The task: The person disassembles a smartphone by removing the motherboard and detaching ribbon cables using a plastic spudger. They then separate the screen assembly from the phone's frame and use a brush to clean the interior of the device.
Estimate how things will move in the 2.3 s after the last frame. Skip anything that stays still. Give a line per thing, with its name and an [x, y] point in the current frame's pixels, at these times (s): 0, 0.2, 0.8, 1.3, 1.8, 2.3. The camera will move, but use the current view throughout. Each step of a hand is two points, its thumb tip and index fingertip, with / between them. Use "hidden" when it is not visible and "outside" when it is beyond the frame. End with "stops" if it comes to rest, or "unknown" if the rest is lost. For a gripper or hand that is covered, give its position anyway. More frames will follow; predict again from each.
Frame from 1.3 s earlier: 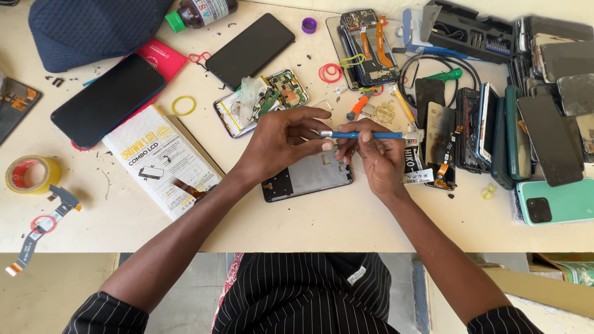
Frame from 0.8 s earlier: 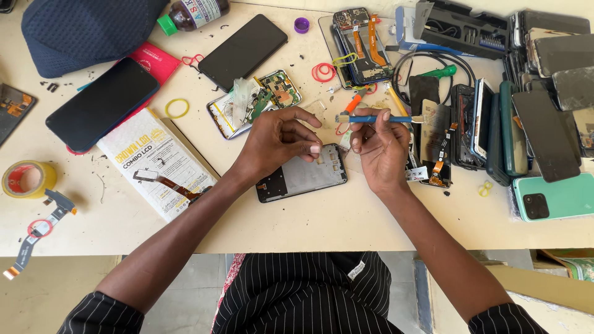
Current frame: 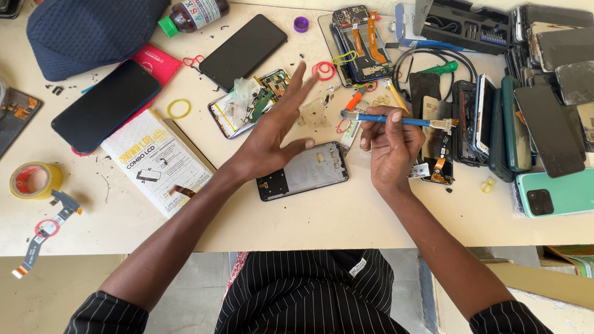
blue-handled brush tool: [396, 120] [396, 122] [389, 118] [374, 132] [355, 147] [349, 153]
black phone frame with silver metal plate: [303, 172] [303, 172] [321, 168] [328, 174] [335, 171] [338, 172]
left hand: [311, 146]/[314, 79] [308, 132]/[319, 90] [299, 146]/[309, 117] [310, 158]/[305, 117] [312, 173]/[305, 135] [312, 183]/[329, 105]
right hand: [399, 113]/[372, 116] [393, 117]/[368, 119] [359, 116]/[359, 106] [341, 128]/[345, 120] [323, 145]/[326, 137] [319, 157]/[321, 152]

